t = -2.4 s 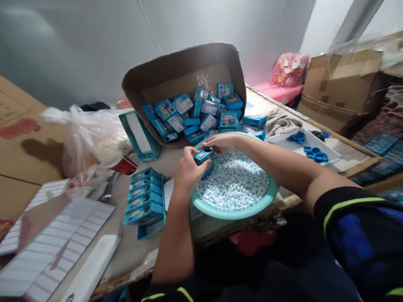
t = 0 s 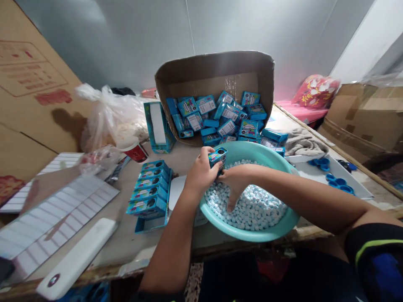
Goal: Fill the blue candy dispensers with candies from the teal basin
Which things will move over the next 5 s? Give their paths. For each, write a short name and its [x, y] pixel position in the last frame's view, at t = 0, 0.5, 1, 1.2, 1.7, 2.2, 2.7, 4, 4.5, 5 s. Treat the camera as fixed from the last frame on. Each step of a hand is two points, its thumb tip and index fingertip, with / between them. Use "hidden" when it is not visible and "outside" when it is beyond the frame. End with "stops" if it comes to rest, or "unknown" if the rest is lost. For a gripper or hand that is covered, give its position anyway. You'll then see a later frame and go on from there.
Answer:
blue candy dispenser: [217, 160] [218, 160] [220, 160] [218, 163] [224, 174] [220, 169] [219, 164] [218, 162] [218, 161] [210, 156]
left hand: [219, 163]/[214, 153] [220, 165]/[215, 154] [221, 166]/[217, 153] [221, 167]/[218, 153] [229, 174]/[220, 170] [224, 169]/[219, 165] [220, 164]/[223, 158] [216, 160]/[218, 150] [216, 160]/[216, 149] [209, 152]/[205, 145]

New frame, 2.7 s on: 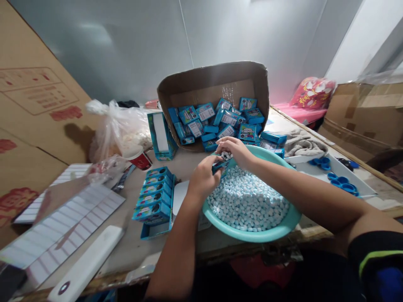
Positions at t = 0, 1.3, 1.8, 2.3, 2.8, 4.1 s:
blue candy dispenser: [220, 168] [219, 166] [218, 165] [211, 160] [213, 162] [224, 171]
left hand: [221, 168]/[223, 162] [217, 164]/[219, 155] [217, 164]/[216, 153] [210, 157]/[206, 151] [213, 161]/[210, 153] [226, 171]/[226, 161]
right hand: [220, 144]/[217, 144] [221, 152]/[216, 144] [217, 151]/[214, 151] [222, 190]/[227, 179] [230, 212]/[220, 191] [223, 134]/[227, 140]

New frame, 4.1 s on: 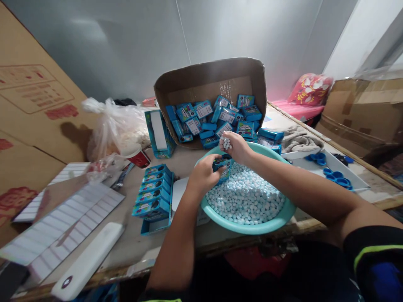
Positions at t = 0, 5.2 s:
blue candy dispenser: [222, 168] [189, 148]
left hand: [224, 168]/[223, 158] [193, 150]/[183, 146]
right hand: [220, 131]/[225, 137] [226, 183]/[231, 174]

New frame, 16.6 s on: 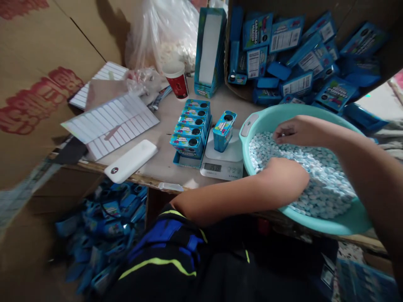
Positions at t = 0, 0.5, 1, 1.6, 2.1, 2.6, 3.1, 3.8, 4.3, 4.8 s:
blue candy dispenser: [224, 131] [224, 131] [224, 131] [224, 131] [224, 131] [224, 131] [224, 131] [224, 131] [224, 131] [201, 157]
left hand: [293, 180]/[291, 185] [298, 183]/[297, 187] [299, 185]/[297, 191] [298, 181]/[296, 184] [300, 183]/[297, 188] [306, 183]/[300, 189] [306, 182]/[300, 188] [306, 185]/[305, 189] [282, 134]/[278, 118] [198, 165]/[219, 155]
right hand: [277, 141]/[275, 143] [278, 138]/[277, 136] [280, 141]/[279, 139] [282, 138]/[286, 138] [288, 130]/[288, 130] [246, 108]/[247, 114] [225, 118]/[218, 114] [306, 167]/[303, 165] [305, 161]/[303, 162] [305, 164]/[299, 164]

